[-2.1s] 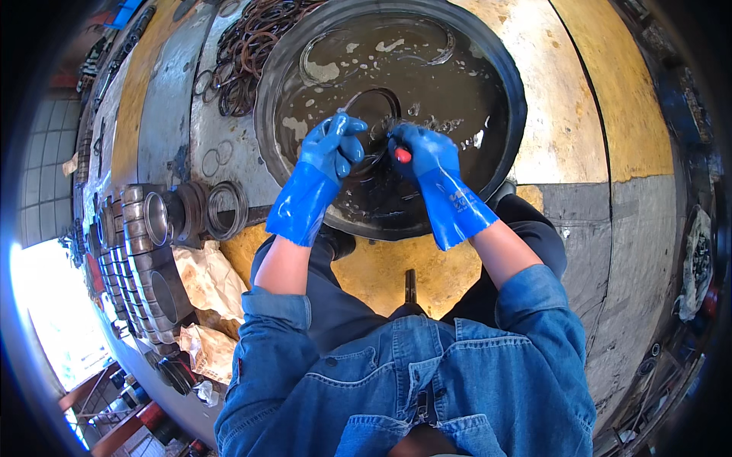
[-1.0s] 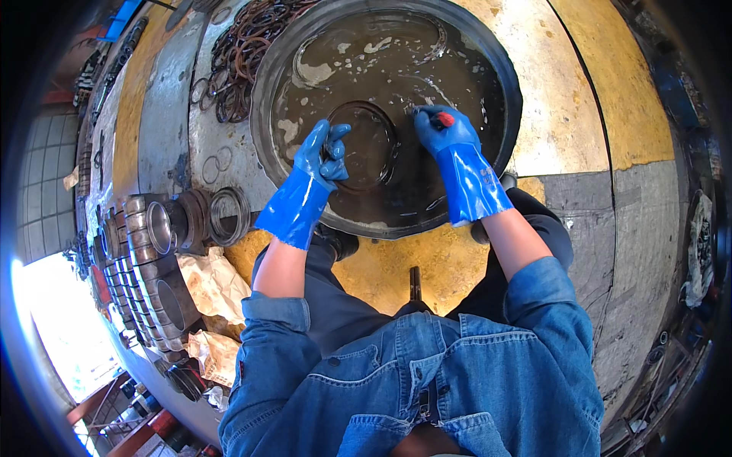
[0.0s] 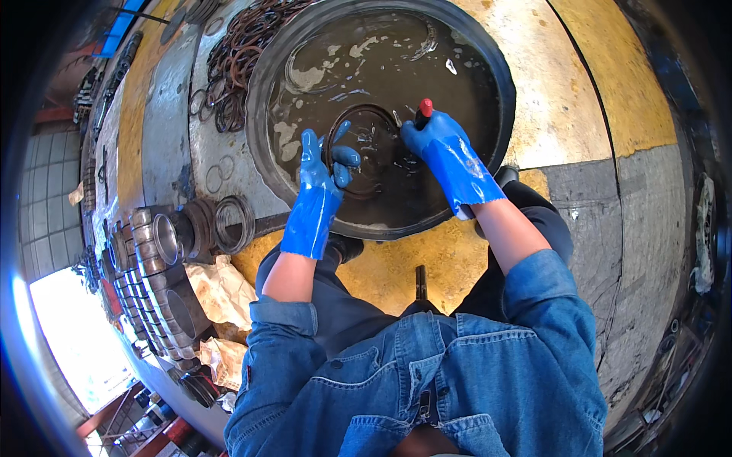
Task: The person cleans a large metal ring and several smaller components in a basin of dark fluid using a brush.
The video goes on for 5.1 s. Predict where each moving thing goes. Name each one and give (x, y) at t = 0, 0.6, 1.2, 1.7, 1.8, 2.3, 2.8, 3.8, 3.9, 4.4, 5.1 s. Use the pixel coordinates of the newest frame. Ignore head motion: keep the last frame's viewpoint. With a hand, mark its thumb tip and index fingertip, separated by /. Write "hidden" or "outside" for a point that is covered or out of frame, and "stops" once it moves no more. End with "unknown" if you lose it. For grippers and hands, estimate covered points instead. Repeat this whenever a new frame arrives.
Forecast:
black brush with red-tipped handle: (419, 121) (392, 113) (368, 179) (396, 157) (397, 144) (407, 104) (397, 149) (387, 146) (389, 145) (404, 102) (384, 154)
large dark metal ring: (366, 151) (363, 151) (372, 157) (356, 141) (351, 143) (343, 144) (336, 131) (366, 132) (356, 132) (342, 136) (334, 127)
left hand: (307, 128)/(344, 127) (325, 136)/(339, 131) (338, 133)/(353, 143) (312, 118)/(335, 127) (305, 119)/(331, 127) (293, 123)/(320, 129) (288, 121)/(315, 126) (323, 128)/(345, 139) (316, 126)/(339, 137) (291, 123)/(319, 126) (284, 122)/(316, 124)
right hand: (408, 128)/(422, 133) (381, 110)/(377, 110) (359, 192)/(362, 189) (403, 168)/(400, 158) (401, 142)/(395, 130) (396, 107)/(391, 100) (382, 159)/(388, 160) (368, 149)/(368, 157) (379, 153)/(381, 151) (392, 100)/(388, 93) (368, 159)/(366, 156)

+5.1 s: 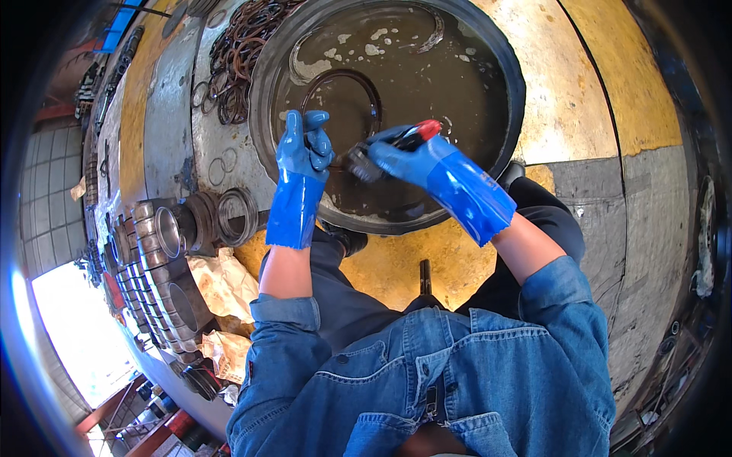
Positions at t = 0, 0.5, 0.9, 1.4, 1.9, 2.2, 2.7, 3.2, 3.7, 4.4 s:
black brush with red-tipped handle: (391, 146) (430, 111) (409, 136) (404, 123) (500, 60) (512, 57) (504, 59) (505, 60) (489, 62) (420, 96)
large dark metal ring: (340, 119) (347, 100) (334, 118) (384, 132) (306, 35) outside hidden hidden hidden hidden
left hand: (289, 113)/(322, 116) (341, 116)/(357, 123) (357, 154)/(356, 153) (404, 176)/(404, 168) (318, 87)/(319, 77) (301, 36)/(293, 31) (431, 139)/(411, 112) (404, 131)/(383, 117) (403, 119)/(389, 115) (333, 129)/(335, 130)
right hand: (375, 151)/(373, 148) (424, 113)/(422, 109) (401, 141)/(393, 126) (385, 133)/(378, 118) (486, 49)/(475, 49) (513, 72)/(502, 71) (501, 65)/(491, 67) (500, 66)/(491, 70) (476, 58)/(470, 65) (396, 102)/(397, 106)

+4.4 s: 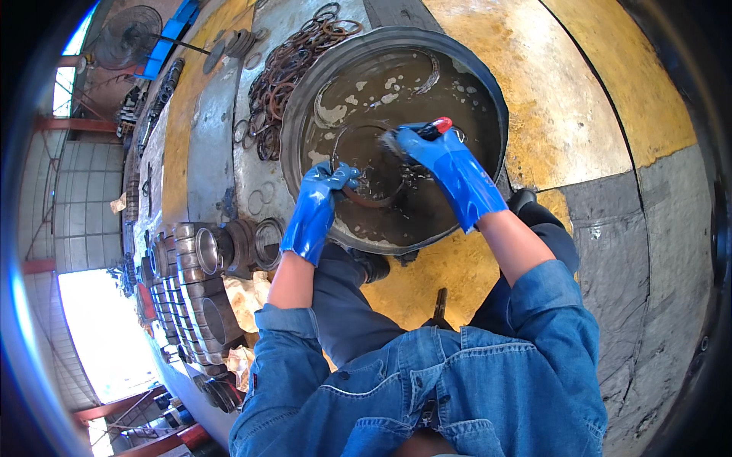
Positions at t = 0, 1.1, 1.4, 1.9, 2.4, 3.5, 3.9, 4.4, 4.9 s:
black brush with red-tipped handle: (414, 135) (418, 125) (430, 130) (381, 199) (426, 171) (395, 179) (389, 183) (415, 167) (397, 198)
rusty brown metal ring: (369, 165) (386, 171) (384, 174) (388, 179) (367, 171) (382, 163) (378, 189) (379, 178) (384, 187)
left hand: (345, 169)/(347, 169) (366, 172)/(366, 170) (361, 167)/(364, 170) (364, 171)/(369, 177) (338, 154)/(341, 157) (360, 155)/(354, 156) (359, 154)/(357, 162) (358, 153)/(356, 161) (366, 162)/(362, 169)
right hand: (393, 142)/(396, 146) (404, 126)/(403, 132) (417, 131)/(424, 137) (374, 205)/(366, 198) (422, 182)/(424, 174) (382, 183)/(384, 184) (392, 177)/(372, 158) (403, 180)/(411, 183) (384, 205)/(388, 209)

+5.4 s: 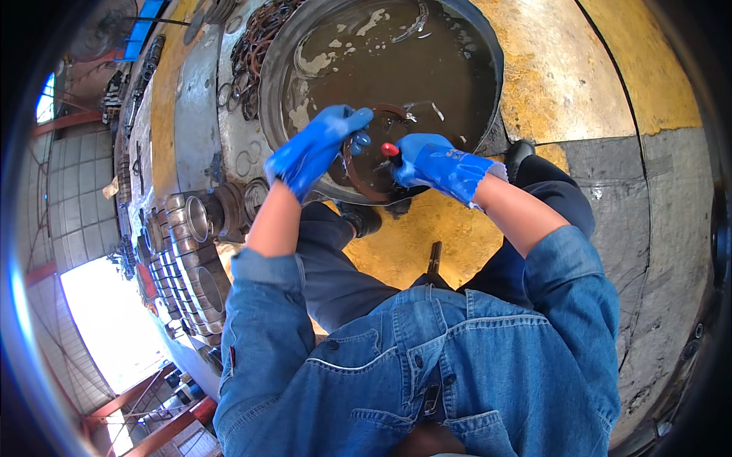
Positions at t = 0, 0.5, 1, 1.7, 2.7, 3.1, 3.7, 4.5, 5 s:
black brush with red-tipped handle: (393, 160) (398, 148) (407, 148) (413, 114) (414, 109) (382, 99) (393, 113) (386, 105) (417, 83)
rusty brown metal ring: (383, 151) (390, 150) (403, 143) (328, 124) (345, 114) (356, 120) (364, 102) (362, 117) (359, 91)
left hand: (371, 111)/(367, 125) (370, 132)/(363, 131) (388, 150)/(387, 150) (309, 102)/(314, 105) (334, 90)/(336, 95) (345, 93)/(349, 99) (352, 100)/(345, 91) (351, 95)/(353, 99) (348, 98)/(345, 92)
right hand: (406, 174)/(408, 164) (390, 166)/(398, 166) (418, 167)/(419, 158) (411, 121)/(418, 118) (396, 118)/(409, 125) (377, 96)/(367, 86) (372, 118)/(379, 123) (385, 101)/(370, 85) (400, 91)/(409, 99)

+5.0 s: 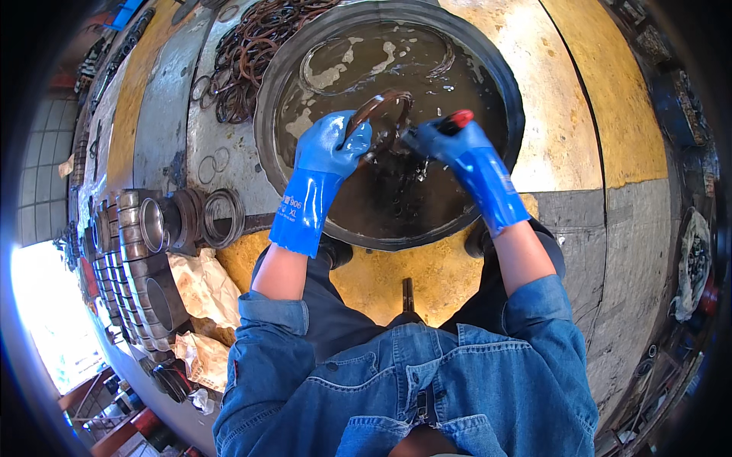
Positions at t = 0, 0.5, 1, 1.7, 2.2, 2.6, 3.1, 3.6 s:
black brush with red-tipped handle: (437, 129) (458, 121) (404, 145) (427, 128) (431, 117) (416, 114) (432, 113) (400, 135)
rusty brown metal ring: (379, 126) (389, 146) (353, 134) (368, 156) (365, 148) (369, 148) (372, 137) (385, 160)
left hand: (367, 131)/(361, 122) (363, 163)/(372, 149) (345, 135)/(324, 108) (346, 140)/(346, 131) (344, 143)/(343, 125) (352, 141)/(351, 126) (362, 156)/(352, 128) (344, 135)/(360, 139)
right hand: (420, 134)/(424, 143) (432, 117)/(430, 123) (375, 153)/(374, 154) (408, 128)/(408, 130) (420, 109)/(418, 109) (398, 106)/(398, 104) (425, 101)/(416, 105) (384, 136)/(378, 141)

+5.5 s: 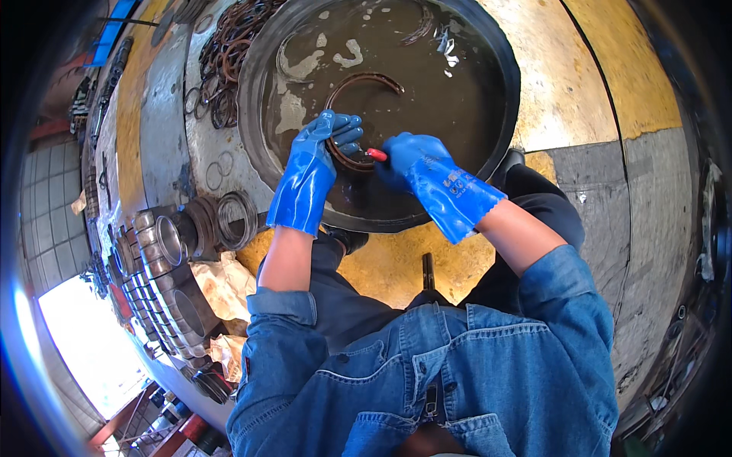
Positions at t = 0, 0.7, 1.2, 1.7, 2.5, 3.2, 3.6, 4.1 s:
black brush with red-tipped handle: (383, 158) (355, 151) (358, 150) (357, 151) (357, 149) (380, 143) (377, 149) (364, 140)
rusty brown metal ring: (365, 121) (355, 119) (359, 116) (358, 117) (349, 122) (356, 123) stops
left hand: (325, 111)/(345, 118) (319, 113)/(340, 116) (320, 112)/(338, 114) (320, 113)/(338, 116) (308, 112)/(329, 116) (321, 111)/(338, 117) stops
right hand: (385, 162)/(393, 158) (351, 159)/(357, 157) (351, 159)/(360, 155) (351, 163)/(359, 159) (348, 159)/(355, 154) (367, 158)/(378, 157) (366, 162)/(380, 161) (354, 158)/(364, 156)

